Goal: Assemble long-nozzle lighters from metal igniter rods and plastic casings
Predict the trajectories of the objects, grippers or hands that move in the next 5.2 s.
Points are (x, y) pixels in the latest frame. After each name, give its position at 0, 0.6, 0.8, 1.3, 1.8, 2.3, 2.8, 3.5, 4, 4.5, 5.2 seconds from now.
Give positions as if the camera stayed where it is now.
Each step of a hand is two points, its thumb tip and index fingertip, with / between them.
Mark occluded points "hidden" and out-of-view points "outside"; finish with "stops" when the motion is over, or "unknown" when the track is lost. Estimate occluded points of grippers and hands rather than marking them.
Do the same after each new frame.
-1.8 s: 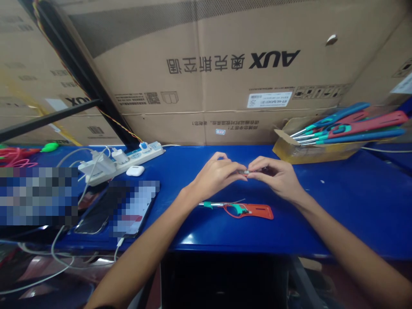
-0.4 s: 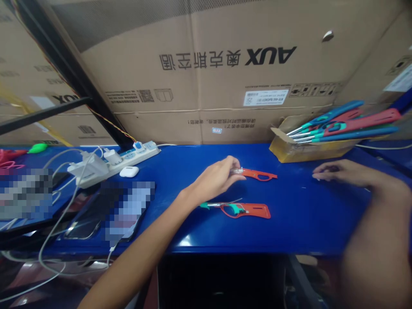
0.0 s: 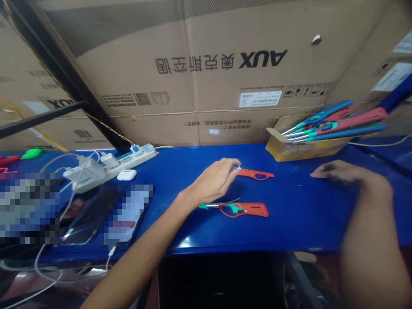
screwdriver with dark red handle: hidden hidden (273, 166) (268, 170) (269, 170) (269, 170) (263, 171) (266, 171) (266, 171) (265, 169) (263, 169)

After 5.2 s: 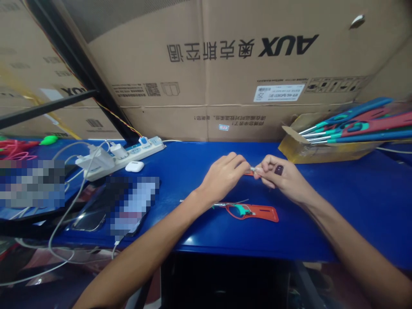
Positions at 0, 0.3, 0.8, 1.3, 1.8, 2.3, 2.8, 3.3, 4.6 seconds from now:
orange lighter body with long metal nozzle: (243, 210) (243, 210) (243, 210) (242, 209) (241, 210) (233, 211) (234, 213) stops
small clear gas tank with valve: (251, 169) (250, 160) (259, 169) (256, 212) (260, 208) (252, 212) (252, 213) (252, 216) (250, 218)
screwdriver with dark red handle: (279, 170) (288, 165) (286, 185) (275, 230) (286, 229) (274, 228) (275, 231) (278, 233) (279, 234)
left hand: (249, 169)/(246, 171) (252, 166)/(253, 155) (260, 177)/(262, 168) (223, 206)/(226, 201) (221, 206)/(223, 207) (225, 203)/(224, 204) (238, 200)/(236, 205) (238, 214)/(244, 214) (237, 217)/(247, 206)
right hand: (258, 169)/(270, 171) (267, 160)/(258, 157) (257, 182)/(253, 173) (257, 220)/(248, 211) (263, 215)/(258, 206) (256, 220)/(248, 213) (258, 221)/(250, 215) (259, 225)/(250, 217) (259, 225)/(247, 216)

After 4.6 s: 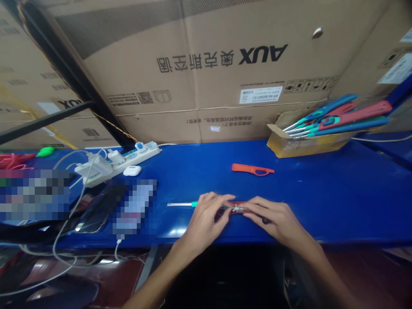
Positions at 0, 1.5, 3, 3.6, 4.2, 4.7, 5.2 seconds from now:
screwdriver with dark red handle: (266, 221) (267, 220) (259, 214) (262, 213) hidden hidden hidden
left hand: (229, 209)/(237, 198) (233, 207)/(237, 205) (224, 216)/(224, 204) (223, 216)/(224, 205) (224, 215)/(225, 204) (224, 214)/(225, 204) (222, 213)/(224, 195)
right hand: (249, 214)/(238, 207) (249, 213)/(239, 206) (244, 206)/(238, 199) (252, 204)/(237, 198) (250, 205)/(235, 204) (250, 205)/(233, 202) (270, 191)/(260, 183)

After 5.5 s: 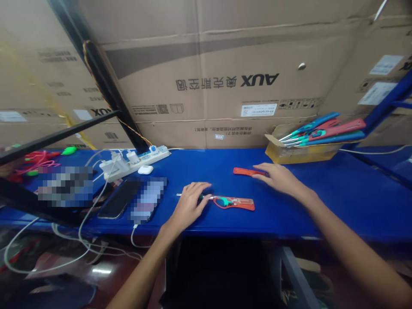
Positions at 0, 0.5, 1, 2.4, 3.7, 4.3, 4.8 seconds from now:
orange plastic casing half: (250, 173) (223, 172) (235, 200) (234, 203) (233, 198) (236, 204) (241, 205)
screwdriver with dark red handle: hidden (243, 170) (265, 205) (279, 212) (279, 201) (281, 206) (277, 209)
left hand: (211, 194)/(214, 186) (215, 198)/(212, 177) (212, 199)/(216, 194) (210, 199)/(214, 201) (205, 196)/(208, 185) (213, 201)/(218, 202) (219, 205)/(220, 204)
right hand: (254, 174)/(253, 168) (223, 170)/(214, 154) (249, 202)/(243, 195) (246, 207)/(238, 202) (243, 204)/(243, 197) (245, 210)/(244, 202) (247, 209)/(245, 202)

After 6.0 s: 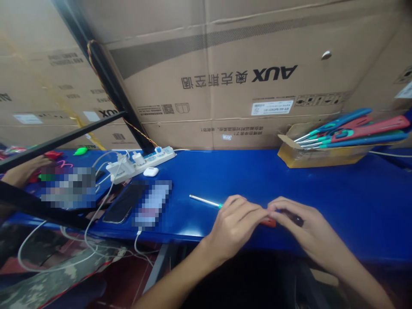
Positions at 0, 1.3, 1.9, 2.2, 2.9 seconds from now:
orange plastic casing half: (265, 221) (255, 212) (256, 213) (265, 218) (268, 221)
screwdriver with dark red handle: (296, 220) (309, 220) (305, 221) (330, 221) (332, 213)
left hand: (263, 219)/(274, 214) (260, 219)/(263, 222) (257, 214)/(261, 220) (267, 214)/(272, 220) (281, 227)/(285, 216)
right hand: (269, 211)/(269, 220) (330, 194)/(301, 218) (309, 199)/(301, 220) (309, 201)/(313, 217) (314, 194)/(314, 211)

